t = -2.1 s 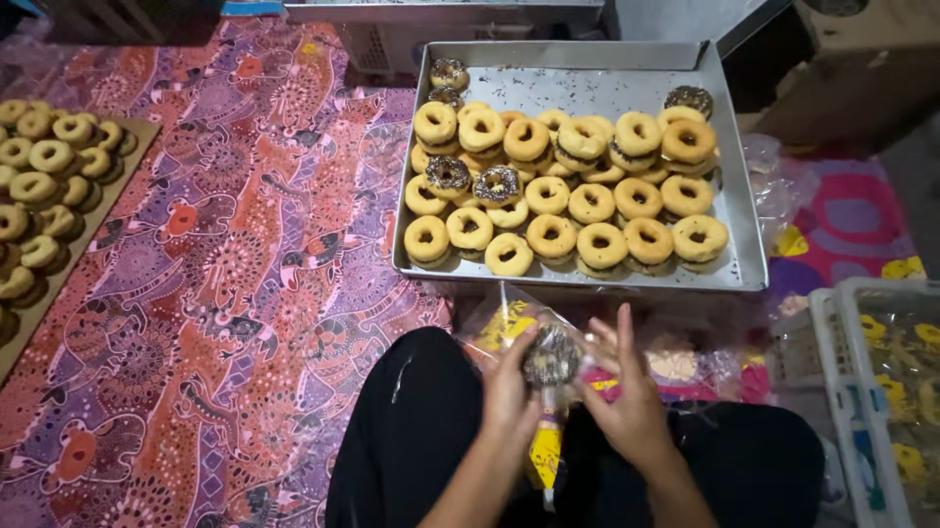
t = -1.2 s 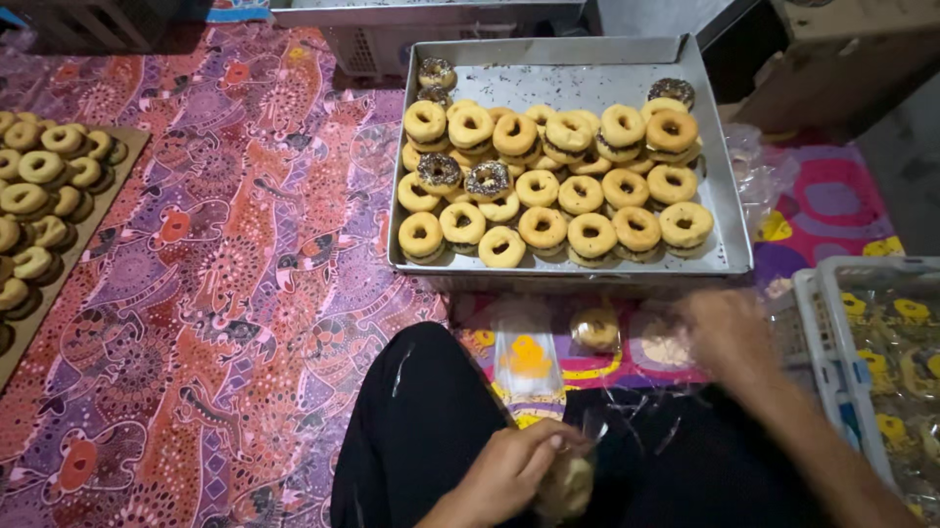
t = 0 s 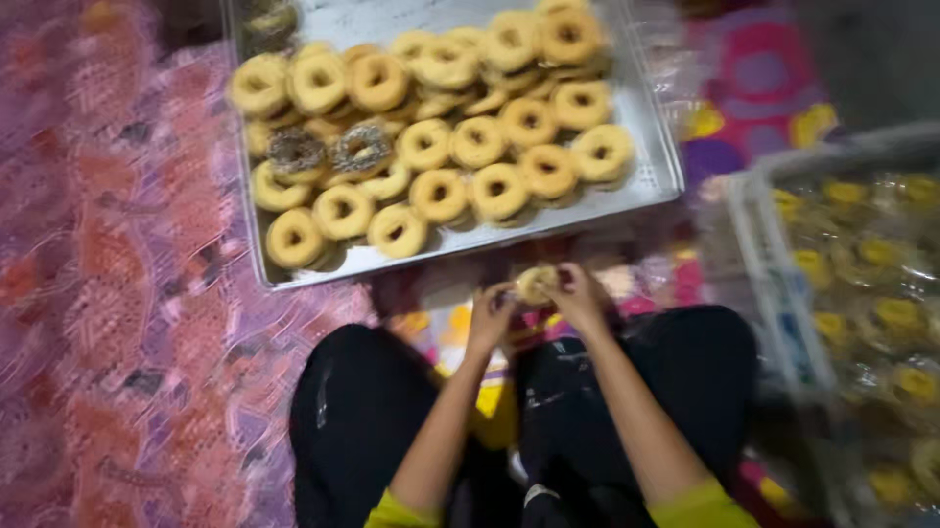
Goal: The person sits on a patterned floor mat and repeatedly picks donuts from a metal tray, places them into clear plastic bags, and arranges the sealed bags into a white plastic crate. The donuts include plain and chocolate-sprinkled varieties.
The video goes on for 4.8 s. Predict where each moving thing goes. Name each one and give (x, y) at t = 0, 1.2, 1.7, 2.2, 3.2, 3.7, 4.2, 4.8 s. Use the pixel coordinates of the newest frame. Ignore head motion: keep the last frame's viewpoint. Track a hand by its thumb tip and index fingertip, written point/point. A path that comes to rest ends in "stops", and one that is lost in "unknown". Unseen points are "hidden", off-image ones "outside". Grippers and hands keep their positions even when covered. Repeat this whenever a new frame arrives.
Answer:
white plastic crate of bagged donuts: (859, 323) (859, 323) (859, 323) outside outside (883, 271) (343, 373) (92, 461)
chocolate-sprinkled donut: (536, 285) (860, 184) (886, 189) stops
clear bag with yellow label: (536, 285) (860, 184) (886, 189) stops
bagged donut: hidden (843, 201) outside (915, 174) stops
left hand: (516, 298)/(497, 283) (503, 359)/(533, 357) (537, 341)/(550, 350) (777, 173)/(765, 140) (845, 170)/(868, 158) (608, 330)/(605, 305) outside outside
right hand: (537, 289)/(547, 275) (798, 214)/(826, 194) outside outside (915, 455)/(929, 447) unknown

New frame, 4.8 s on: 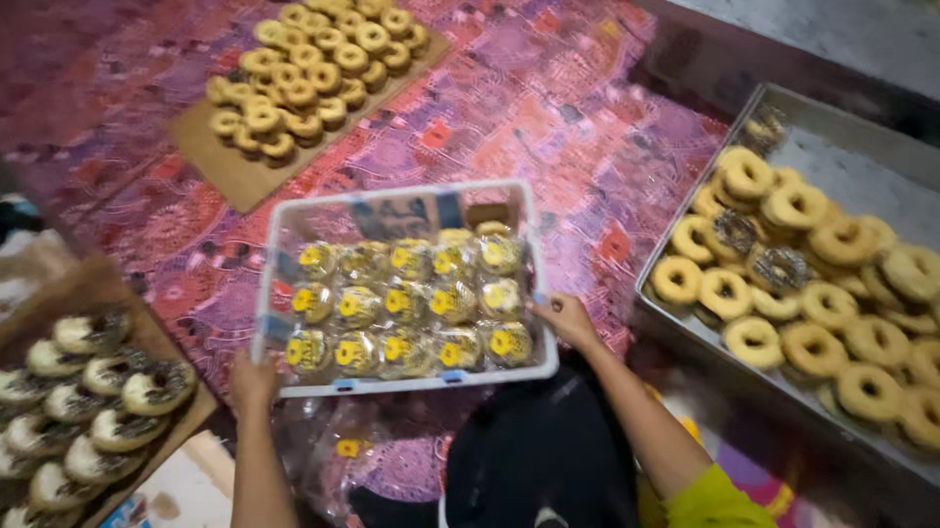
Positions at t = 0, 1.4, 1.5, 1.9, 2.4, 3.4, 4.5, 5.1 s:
white plastic crate of bagged donuts: (404, 290) (379, 285) stops
chocolate-sprinkled donut: (778, 268) (778, 268) (778, 268) (778, 268) (778, 268) (767, 433) (717, 523) (651, 444)
clear bag with yellow label: hidden hidden hidden (655, 403) (632, 335) (811, 424) (742, 515) (657, 441)
left hand: (279, 352)/(251, 353) (664, 424)/(655, 388) (664, 410)/(664, 377) (656, 414)/(660, 382) (623, 330)/(639, 330) (800, 428)/(783, 410) (733, 447)/(753, 452) (628, 459)/(622, 426)
right hand: (536, 312)/(540, 308) (695, 457)/(732, 423) (701, 425)/(718, 402) (670, 379)/(678, 373) (740, 354)/(741, 328) (860, 501)/outside (719, 496)/(707, 482) (664, 461)/(675, 442)

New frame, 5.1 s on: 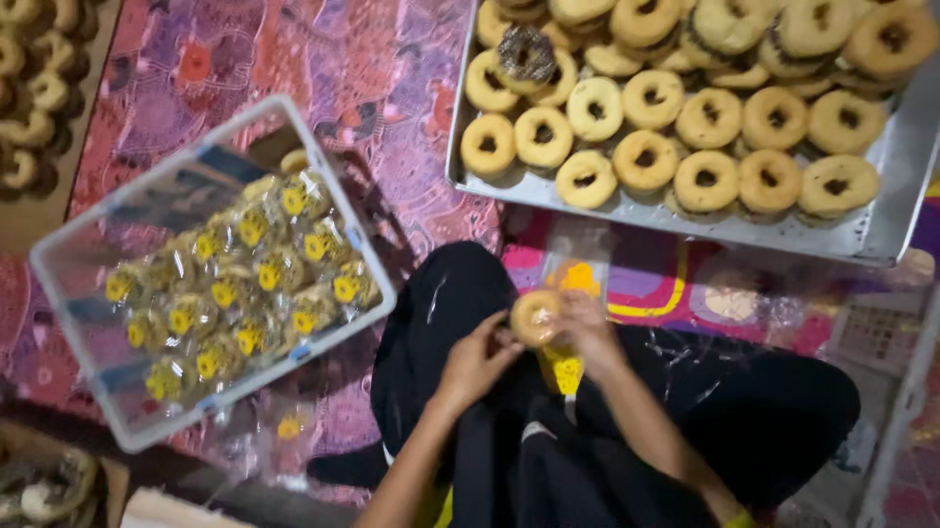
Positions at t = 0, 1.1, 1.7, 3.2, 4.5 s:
chocolate-sprinkled donut: (538, 318) hidden hidden (670, 265) (670, 265)
clear bag with yellow label: (538, 318) hidden hidden (670, 265) (670, 265)
chocolate-sprinkled donut: (526, 56) (526, 56) (550, 254) (587, 416) hidden
clear bag with yellow label: hidden (421, 239) (528, 242) (592, 429) hidden
left hand: (510, 352)/(500, 319) (397, 224)/(418, 209) (496, 238)/(518, 224) (530, 357)/(593, 355) (561, 285)/(553, 238)
right hand: (560, 321)/(569, 295) (511, 150)/(556, 89) (554, 304)/(636, 228) (587, 419)/(584, 389) (557, 239)/(553, 207)

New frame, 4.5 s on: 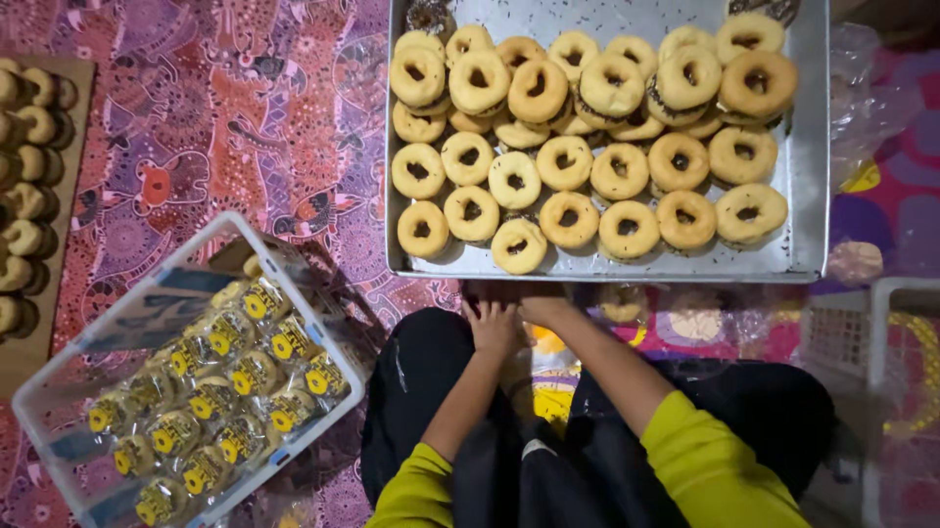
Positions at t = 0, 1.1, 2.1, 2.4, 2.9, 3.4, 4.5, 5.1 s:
chocolate-sprinkled donut: (621, 305) (621, 305) (621, 305) (621, 305) (621, 305) (621, 305) hidden outside
clear bag with yellow label: (621, 305) (621, 305) (621, 305) (621, 305) (621, 305) (621, 305) hidden outside
chocolate-sprinkled donut: (750, 213) (750, 213) (615, 400) (619, 433) (610, 509) outside (632, 299) (889, 319)
clear bag with yellow label: hidden (549, 332) (598, 370) (617, 433) outside outside (637, 305) (895, 321)
left hand: (531, 340)/(514, 296) (521, 325)/(474, 299) (618, 390)/(623, 372) (629, 448)/(632, 421) (600, 484)/(620, 478) outside (621, 308)/(611, 293) (558, 372)/(559, 349)
right hand: (515, 297)/(506, 268) (570, 320)/(565, 304) (652, 424)/(621, 388) (648, 470)/(667, 414) outside/(649, 520) outside/(565, 515) (643, 308)/(648, 306) (894, 317)/outside

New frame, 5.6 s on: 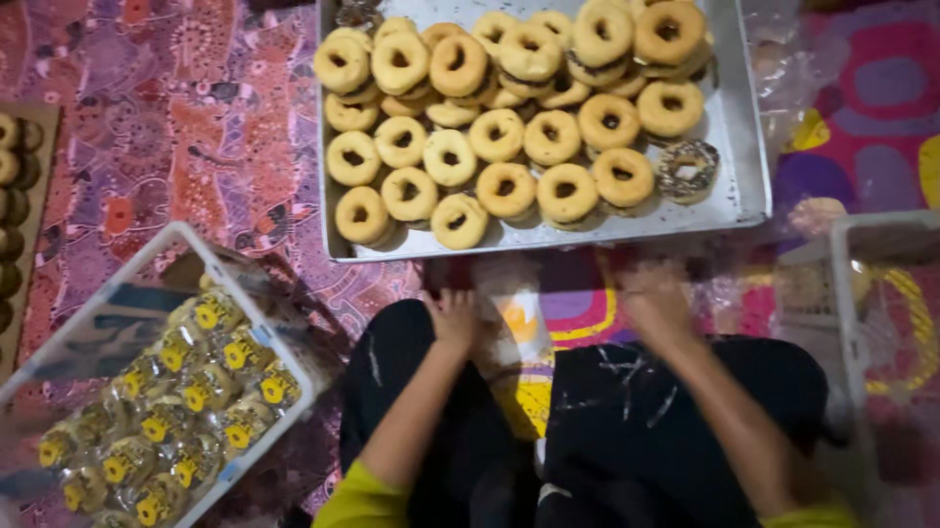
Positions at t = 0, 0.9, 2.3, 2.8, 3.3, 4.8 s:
chocolate-sprinkled donut: (505, 189) (505, 189) (541, 464) (521, 490) (401, 395) (583, 286)
clear bag with yellow label: (507, 320) (393, 304) (539, 448) (524, 481) (403, 394) (583, 286)
left hand: (497, 326)/(475, 288) (383, 304)/(403, 294) (514, 432)/(527, 426) (490, 507)/(517, 490) (366, 425)/(367, 423) (416, 306)/(446, 296)
right hand: (629, 312)/(611, 288) (466, 278)/(464, 243) (549, 456)/(535, 435) (522, 510)/(513, 476) (435, 389)/(438, 388) (560, 230)/(551, 201)

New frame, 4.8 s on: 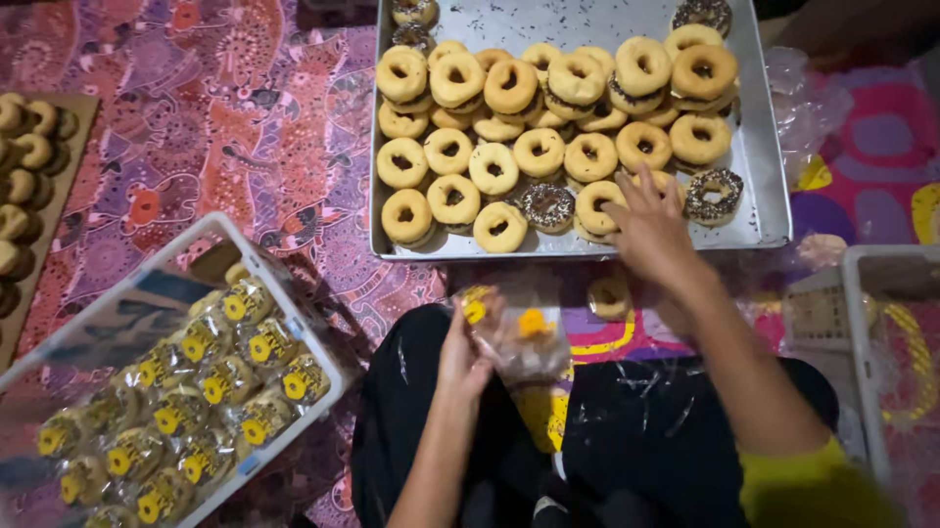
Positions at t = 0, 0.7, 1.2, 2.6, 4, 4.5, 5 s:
chocolate-sprinkled donut: (601, 207) (572, 364) (599, 419) (549, 326) hidden hidden hidden
clear bag with yellow label: (492, 320) (560, 341) (609, 428) (547, 325) hidden hidden hidden
chocolate-sprinkled donut: (656, 191) (656, 191) (656, 191) (656, 191) (669, 233) (582, 362) (598, 407)
clear bag with yellow label: hidden hidden hidden hidden (516, 298) (574, 344) (608, 421)
left hand: (458, 302)/(487, 294) (578, 343)/(581, 320) (596, 404)/(599, 386) (489, 396)/(476, 364) (499, 301)/(525, 298) (582, 348)/(590, 339) (590, 405)/(601, 397)
right hand: (608, 233)/(601, 206) (614, 395)/(605, 345) (644, 404)/(637, 383) (563, 337)/(572, 327) (674, 259)/(670, 248) (608, 391)/(617, 342) (646, 413)/(633, 387)

